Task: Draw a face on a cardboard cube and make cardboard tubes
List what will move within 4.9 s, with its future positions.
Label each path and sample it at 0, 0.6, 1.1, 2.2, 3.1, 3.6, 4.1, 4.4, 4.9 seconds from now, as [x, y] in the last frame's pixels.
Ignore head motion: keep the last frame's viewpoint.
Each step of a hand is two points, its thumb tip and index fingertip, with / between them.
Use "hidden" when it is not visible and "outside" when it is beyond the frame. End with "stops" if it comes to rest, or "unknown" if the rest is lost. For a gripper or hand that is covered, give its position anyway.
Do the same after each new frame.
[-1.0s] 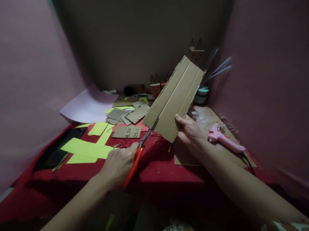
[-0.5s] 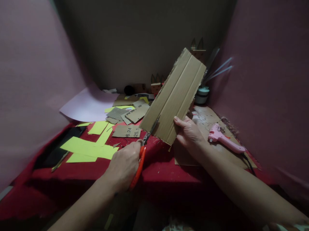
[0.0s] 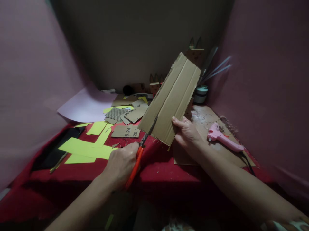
large creased cardboard sheet: [170, 99] [171, 97] [168, 101] [168, 102] [166, 93] [171, 88] [172, 92] [170, 98] [169, 103]
left hand: [135, 153]/[134, 158] [131, 151]/[133, 156] [134, 156]/[136, 158] [136, 154]/[136, 154] [133, 154]/[135, 156] [139, 156]/[142, 154] [141, 147]/[146, 153] [138, 155]/[139, 152] [137, 153]/[139, 152]
right hand: [171, 118]/[174, 112] [169, 120]/[173, 113] [169, 121]/[173, 114] [168, 122]/[172, 112] [169, 107]/[170, 110] [167, 106]/[166, 106] [166, 110]/[166, 109] [166, 113]/[166, 112] [167, 116]/[167, 115]

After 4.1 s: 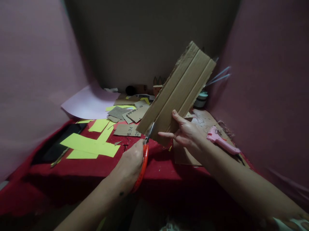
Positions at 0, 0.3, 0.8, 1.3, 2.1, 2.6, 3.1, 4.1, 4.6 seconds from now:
scissors with orange and yellow handles: [146, 146] [146, 145] [145, 146] [142, 148] [149, 138] [150, 139] [152, 133] [156, 130] [158, 129]
large creased cardboard sheet: [177, 95] [175, 101] [173, 104] [174, 100] [173, 104] [172, 106] [173, 107] [176, 109] [178, 108]
left hand: [145, 145]/[149, 151] [141, 153]/[142, 150] [140, 151]/[141, 150] [142, 155]/[143, 158] [151, 140]/[146, 144] [149, 145]/[147, 148] [152, 137]/[151, 136] unknown
right hand: [171, 111]/[170, 110] [171, 114]/[170, 113] [171, 117]/[171, 116] [177, 108]/[178, 104] [175, 109]/[176, 107] [175, 110]/[177, 109] [175, 111]/[176, 109] [176, 112]/[176, 111] [178, 111]/[179, 110]

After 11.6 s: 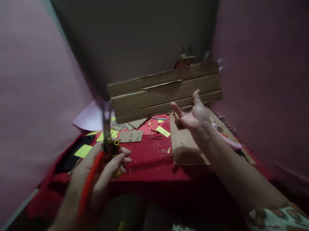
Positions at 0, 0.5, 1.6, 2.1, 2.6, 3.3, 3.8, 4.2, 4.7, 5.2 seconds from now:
scissors with orange and yellow handles: [131, 136] [124, 131] [125, 118] [139, 151] [146, 145] [147, 145] stops
large creased cardboard sheet: [167, 92] [155, 112] [165, 94] [173, 89] [170, 92] [170, 91] [169, 93] stops
right hand: [191, 91]/[186, 92] [165, 119]/[156, 121] [171, 106]/[173, 108] [173, 101]/[176, 103] [171, 104]/[175, 108] [170, 107]/[174, 110] [170, 107]/[175, 110] [169, 107]/[174, 111] stops

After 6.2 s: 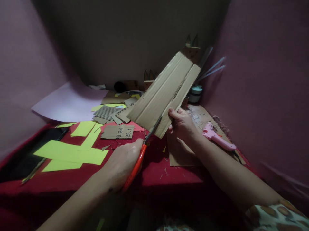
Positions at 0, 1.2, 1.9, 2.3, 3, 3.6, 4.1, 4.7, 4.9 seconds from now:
large creased cardboard sheet: [164, 96] [162, 98] [166, 91] [172, 79] [167, 86] [165, 84] [160, 93] [158, 95] [157, 93]
left hand: [137, 155]/[139, 154] [149, 151]/[144, 157] [149, 143]/[148, 158] [149, 140]/[151, 156] [148, 147]/[146, 150] [146, 149]/[145, 150] [149, 152]/[145, 157] [151, 148]/[144, 154] [150, 149]/[144, 155]
right hand: [167, 108]/[169, 112] [166, 109]/[166, 112] [167, 107]/[167, 107] [166, 108]/[166, 108] [162, 112]/[162, 113] [162, 112]/[163, 114] [160, 116]/[159, 116] [159, 117]/[160, 118] [158, 118]/[159, 117]

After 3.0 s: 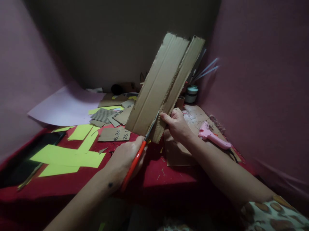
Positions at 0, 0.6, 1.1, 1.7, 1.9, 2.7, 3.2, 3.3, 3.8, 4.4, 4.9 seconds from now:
scissors with orange and yellow handles: [144, 143] [144, 145] [144, 148] [142, 146] [140, 147] [142, 142] [141, 141] [141, 141] [140, 138] [136, 142] [135, 142]
large creased cardboard sheet: [162, 88] [160, 86] [155, 94] [153, 97] [152, 95] [154, 88] [154, 98] [156, 102] [153, 109] [153, 98] [152, 96]
left hand: [145, 149]/[144, 151] [143, 150]/[142, 151] [147, 153]/[143, 158] [148, 149]/[142, 155] [147, 150]/[142, 156] [146, 146]/[144, 148] [149, 145]/[145, 148] [150, 145]/[146, 149] [149, 142]/[147, 147] [147, 147]/[142, 159] [144, 149]/[143, 159]
right hand: [158, 113]/[158, 114] [158, 113]/[159, 116] [156, 117]/[156, 117] [155, 118]/[156, 119] [154, 119]/[156, 118] [154, 122]/[156, 116] [155, 121]/[155, 115] [154, 121]/[155, 116] [153, 122]/[154, 117] [157, 121]/[156, 116] [157, 121]/[157, 115]

